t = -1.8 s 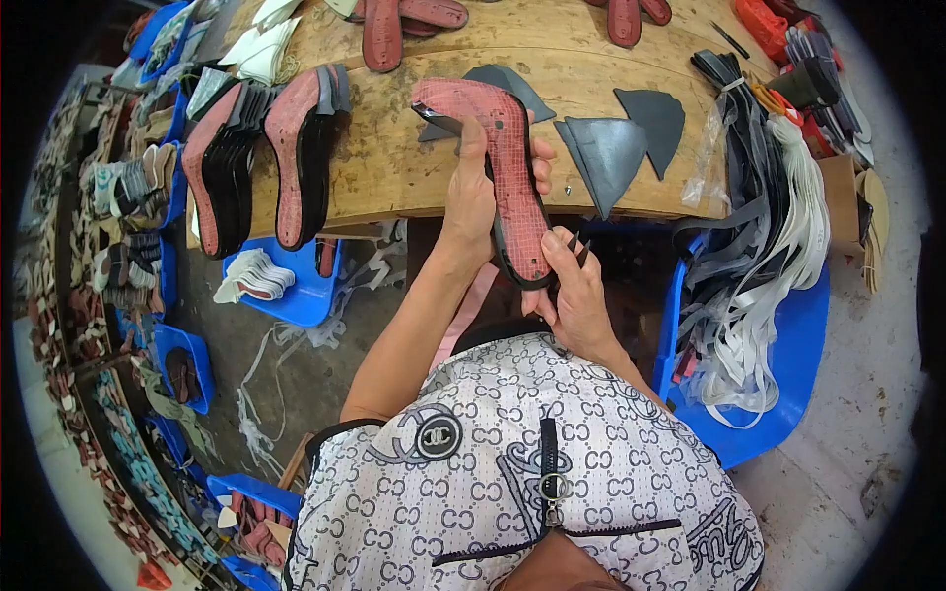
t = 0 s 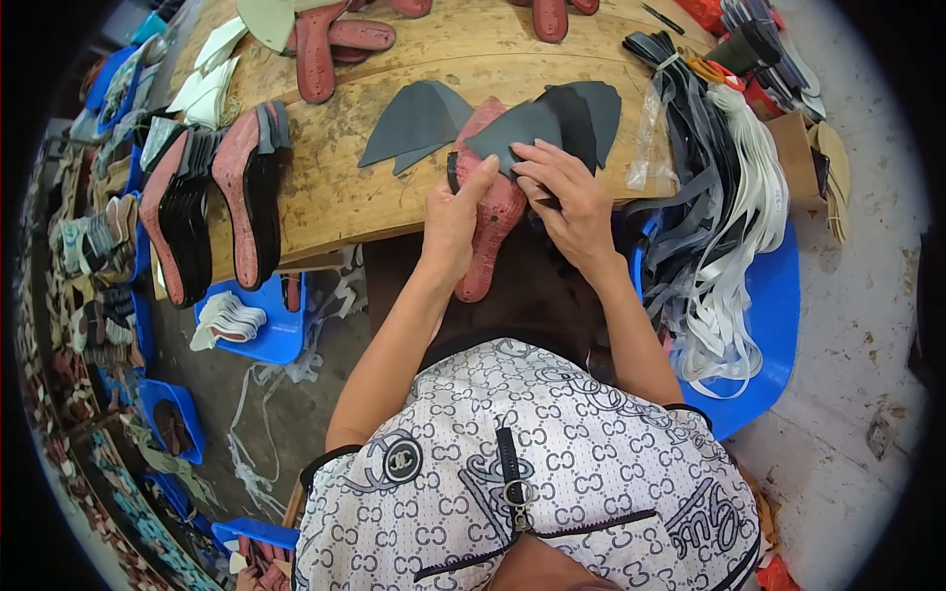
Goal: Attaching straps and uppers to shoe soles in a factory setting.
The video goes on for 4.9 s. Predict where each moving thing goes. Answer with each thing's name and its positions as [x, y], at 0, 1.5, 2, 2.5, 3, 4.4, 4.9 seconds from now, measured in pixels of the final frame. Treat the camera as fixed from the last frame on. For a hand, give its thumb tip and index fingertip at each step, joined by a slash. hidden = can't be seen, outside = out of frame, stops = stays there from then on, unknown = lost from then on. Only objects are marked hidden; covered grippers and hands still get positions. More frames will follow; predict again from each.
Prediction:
pink insole with black edging: [488, 207] [503, 246] [500, 251] [485, 247] [508, 332] [526, 301] [463, 236]
dark gray triangular toe cover: [517, 136] [524, 211] [519, 216] [506, 213] [528, 329] [543, 285] [492, 209]
black thread snips: [541, 195] [582, 227] [574, 210] [628, 171] [518, 285] [609, 243] hidden
left hand: [496, 168]/[497, 166] [492, 253]/[498, 235] [492, 244]/[483, 222] [479, 239]/[481, 223] [512, 325]/[512, 315] [510, 305]/[511, 288] [462, 312]/[427, 265]
right hand: [530, 193]/[529, 171] [568, 195]/[544, 206] [549, 188]/[537, 213] [638, 146]/[607, 152] [542, 296]/[547, 272] [573, 264]/[568, 243] [545, 166]/[536, 160]

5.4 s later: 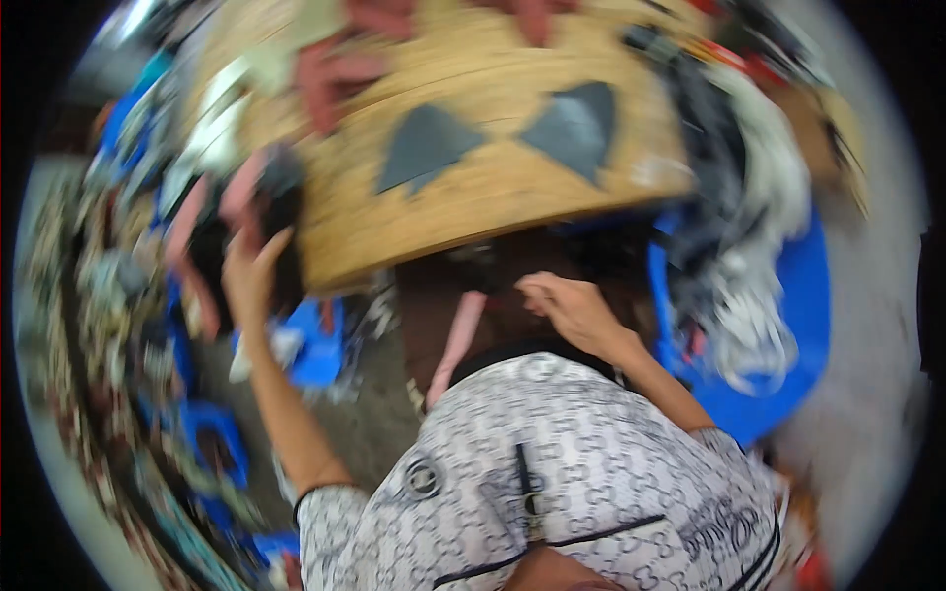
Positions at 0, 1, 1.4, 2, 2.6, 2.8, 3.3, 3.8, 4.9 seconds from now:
pink insole with cream toe pad: [316, 74] [329, 70] [349, 62] [528, 245] [525, 233] [583, 206] [434, 308] [533, 243] [575, 298]
black edging strip: hidden [707, 240] [652, 183] [581, 210] [648, 278] [637, 259] [538, 254] [651, 256] [606, 255]
black thread snips: hidden [762, 242] [717, 224] [611, 193] hidden hidden hidden [612, 275] [639, 313]
left hand: [281, 228]/[255, 223] [325, 41]/[299, 47] [311, 47]/[314, 40] [503, 196]/[512, 180] [504, 182]/[501, 165] [541, 191]/[519, 136] [406, 333]/[416, 231] [528, 250]/[549, 272] [520, 376]/[530, 306]
right hand: [543, 295]/[534, 282] [742, 214]/[734, 225] [655, 172]/[650, 156] [571, 180]/[574, 180] [560, 177]/[562, 181] [631, 151]/[634, 162] [638, 264]/[629, 259] [595, 268]/[574, 279] [632, 241]/[602, 254]

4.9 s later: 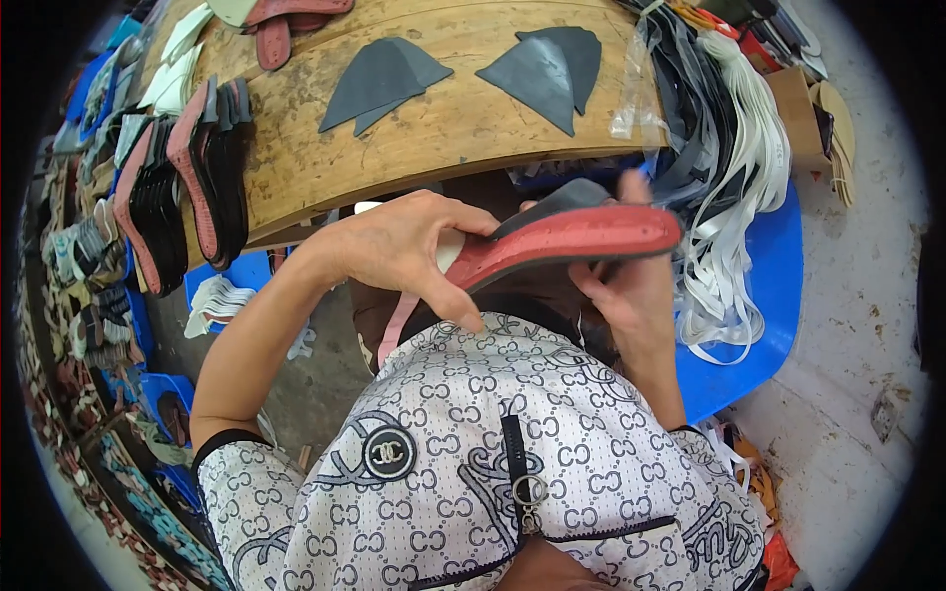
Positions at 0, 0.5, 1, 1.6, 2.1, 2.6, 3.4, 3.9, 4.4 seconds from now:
pink insole with cream toe pad: [532, 244] [501, 186] [512, 231] [523, 273] [503, 236] [440, 181] [468, 105] [459, 186] [502, 180]
black edging strip: [569, 199] [499, 125] [545, 169] [582, 156] [571, 138] [500, 83] [568, 110] [484, 81] [504, 101]
black thread snips: [603, 266] [551, 177] [583, 216] hidden hidden [581, 71] [582, 154] [574, 181] hidden
left hand: [468, 328]/[483, 253] [503, 266]/[496, 204] [502, 309]/[509, 241] [499, 266]/[482, 267] [495, 224]/[487, 220] [507, 232]/[454, 104] [533, 101]/[485, 46] [460, 38]/[459, 25] [455, 73]/[463, 68]
right hand: [599, 187]/[565, 201] [571, 120]/[524, 135] [564, 156]/[538, 177] [609, 147]/[583, 164] [604, 125]/[569, 140] [519, 38]/[478, 43] [548, 108]/[530, 97] [526, 138]/[511, 130] [453, 256]/[552, 131]

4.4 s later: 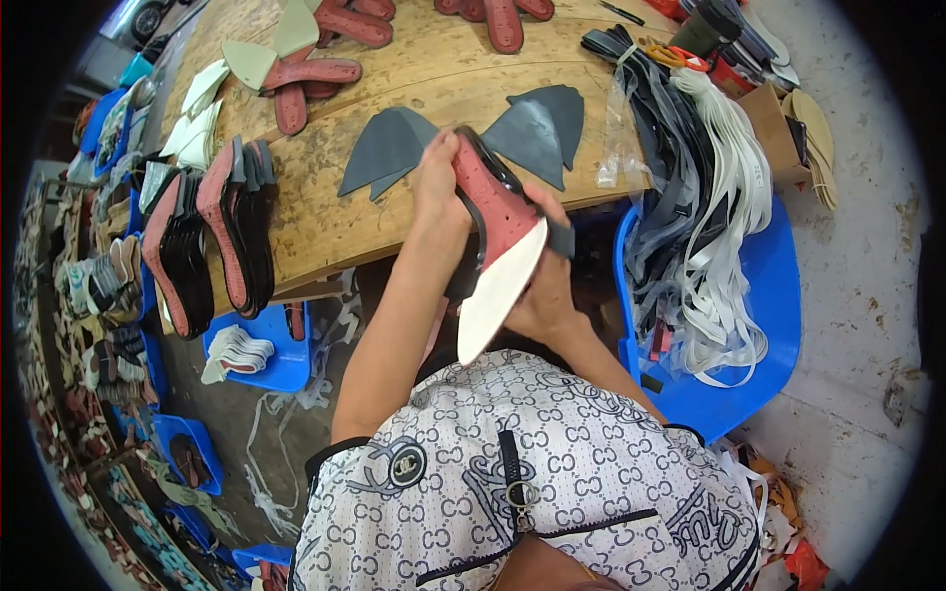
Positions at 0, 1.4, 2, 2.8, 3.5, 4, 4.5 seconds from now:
pink insole with cream toe pad: [503, 236] [573, 251] [525, 277] [497, 308] [460, 234] [441, 162] [423, 149]
black edging strip: [500, 165] [572, 283] [519, 308] [502, 344] [461, 289] [472, 148] [436, 230]
black thread snips: hidden [614, 275] [596, 284] hidden hidden [487, 193] hidden
left hand: [456, 139]/[463, 134] [569, 306]/[575, 225] [516, 333]/[522, 243] [455, 325]/[460, 343] [435, 192]/[442, 216] [399, 136]/[406, 164] [431, 137]/[454, 139]
right hand: [462, 306]/[540, 192] [619, 238]/[591, 250] [609, 266]/[588, 248] [518, 245]/[509, 249] [497, 168]/[482, 181] [465, 185]/[472, 209] [479, 209]/[488, 205]

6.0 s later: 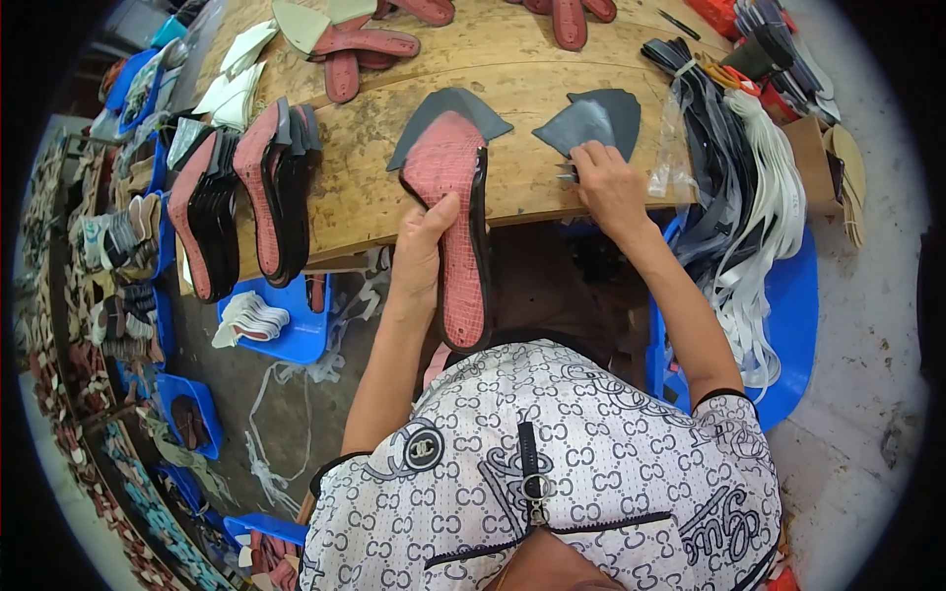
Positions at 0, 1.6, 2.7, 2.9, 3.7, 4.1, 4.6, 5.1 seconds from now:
pink insole with cream toe pad: [455, 214] [488, 214] [537, 253] [534, 239] [269, 130] [256, 151] [251, 152] [247, 169]
dark gray triangular toe cover: [578, 129] [541, 213] [535, 223] [534, 215] [307, 124] [298, 133] [285, 131] [267, 132]
black edging strip: [482, 244] [452, 208] [474, 246] [476, 236] hidden hidden hidden hidden
black thread snips: [569, 174] hidden [600, 230] [598, 223] hidden hidden hidden [661, 151]
left hand: [429, 190]/[467, 193] [508, 210]/[510, 202] [514, 266]/[519, 249] [516, 252]/[513, 226] [309, 197]/[276, 186] [275, 187]/[249, 202] [273, 204]/[249, 210] [272, 212]/[237, 197]
right hand: [589, 173]/[582, 161] [604, 204]/[597, 205] [584, 207]/[569, 223] [581, 204]/[568, 219] [650, 162]/[640, 147] [628, 161]/[616, 168] [633, 167]/[618, 169] [641, 137]/[627, 143]

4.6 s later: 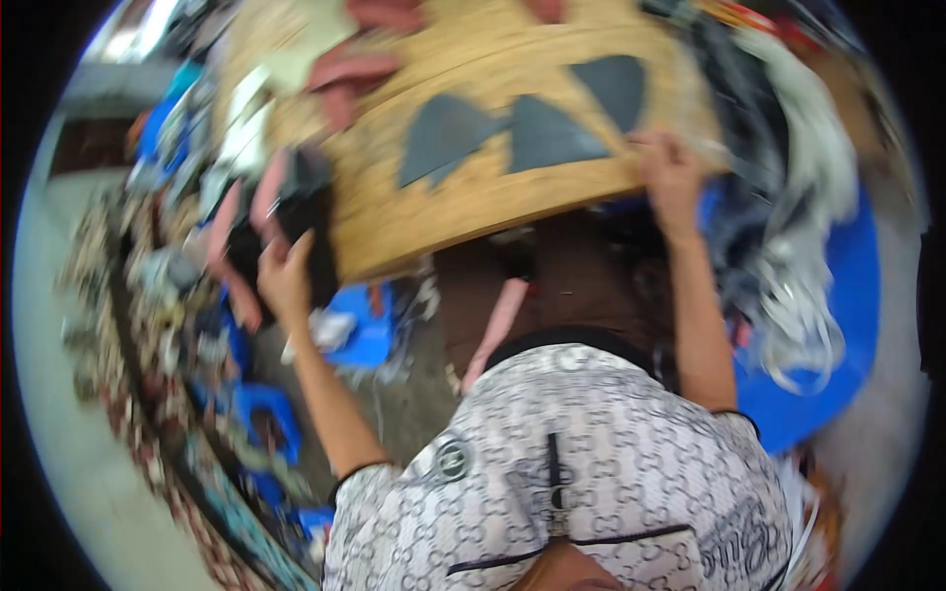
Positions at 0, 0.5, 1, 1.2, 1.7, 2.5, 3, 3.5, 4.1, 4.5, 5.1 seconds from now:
pink insole with cream toe pad: [270, 199] [269, 217] [267, 222] [264, 222] [267, 217] [273, 202] stops
dark gray triangular toe cover: [301, 170] [283, 176] [281, 177] [278, 180] [283, 183] hidden hidden hidden hidden hidden hidden
tied bundle of black strips: [739, 103] [739, 103] [739, 103] [739, 103] [739, 103] [719, 89] [725, 91] [736, 109] [743, 102] stops
orange-handled scissors: [734, 18] [734, 18] [734, 18] [734, 18] [734, 18] [734, 18] [734, 18] [734, 18] [724, 2] [716, 0] [716, 0]
left hand: [304, 238]/[286, 245] [304, 246]/[271, 238] [300, 247]/[270, 234] [303, 247]/[279, 238] [301, 247]/[272, 252] [656, 12]/[627, 2] [676, 8]/[658, 9] [718, 63]/[713, 25] [717, 67]/[710, 29] [708, 72]/[705, 36] [685, 49]/outside
right hand: [649, 138]/[634, 142] [650, 102]/[639, 112] [650, 108]/[638, 114] [646, 108]/[635, 115] [668, 103]/[644, 114] [711, 45]/[713, 49] [733, 41]/[723, 44] [769, 50]/[743, 48] [738, 8]/[734, 22] [710, 29]/[713, 25] [702, 45]/[719, 48]

